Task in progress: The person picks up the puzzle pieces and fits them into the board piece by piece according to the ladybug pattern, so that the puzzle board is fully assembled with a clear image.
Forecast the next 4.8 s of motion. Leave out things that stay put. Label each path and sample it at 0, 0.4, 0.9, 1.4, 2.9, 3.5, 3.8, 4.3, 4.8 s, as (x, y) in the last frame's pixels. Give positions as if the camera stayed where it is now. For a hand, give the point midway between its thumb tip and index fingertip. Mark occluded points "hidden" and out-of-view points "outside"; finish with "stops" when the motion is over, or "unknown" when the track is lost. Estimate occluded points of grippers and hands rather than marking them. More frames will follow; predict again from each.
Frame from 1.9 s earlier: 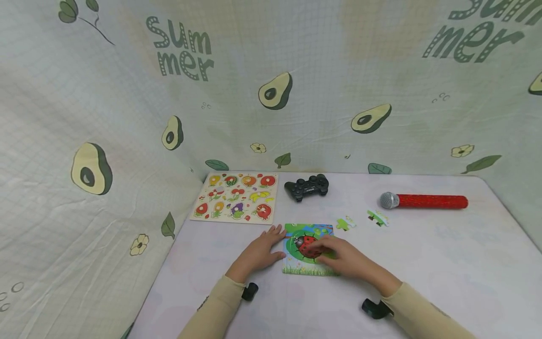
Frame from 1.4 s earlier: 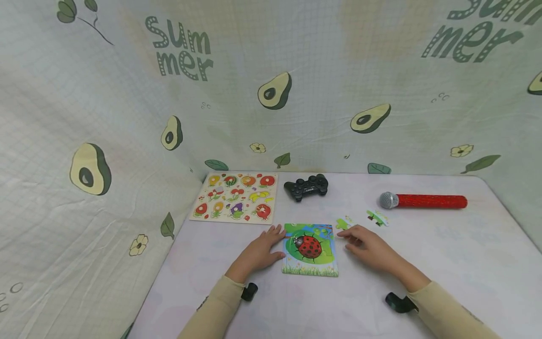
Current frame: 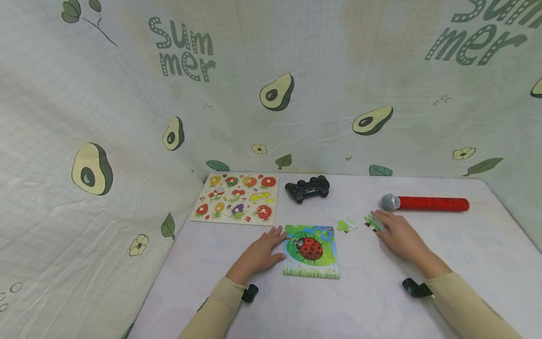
green and white puzzle piece with dark marking: (373, 222) (372, 223) (372, 224) (375, 226) (366, 235) (356, 237) (349, 244) (336, 253) (321, 259)
right hand: (380, 225) (378, 226) (377, 226) (378, 229) (369, 235) (362, 238) (356, 244) (342, 253) (327, 260)

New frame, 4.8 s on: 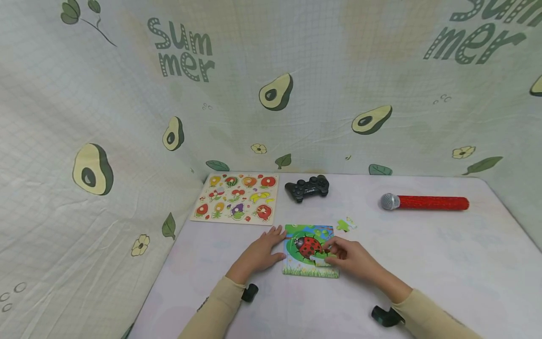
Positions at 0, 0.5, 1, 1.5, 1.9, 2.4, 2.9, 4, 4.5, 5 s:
green and white puzzle piece with dark marking: (321, 258) (315, 262) (312, 263) stops
right hand: (327, 259) (316, 266) (313, 265) (311, 270) (310, 269) (313, 262) (337, 241) (354, 225) (357, 225) (352, 234)

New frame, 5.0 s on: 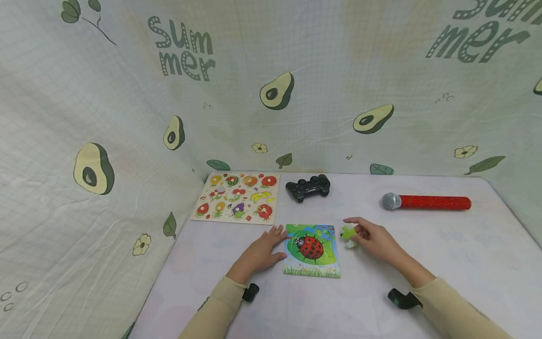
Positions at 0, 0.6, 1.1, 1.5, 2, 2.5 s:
light green and white puzzle piece: (348, 234) (336, 253) (328, 261) stops
right hand: (353, 233) (337, 253) (329, 262) stops

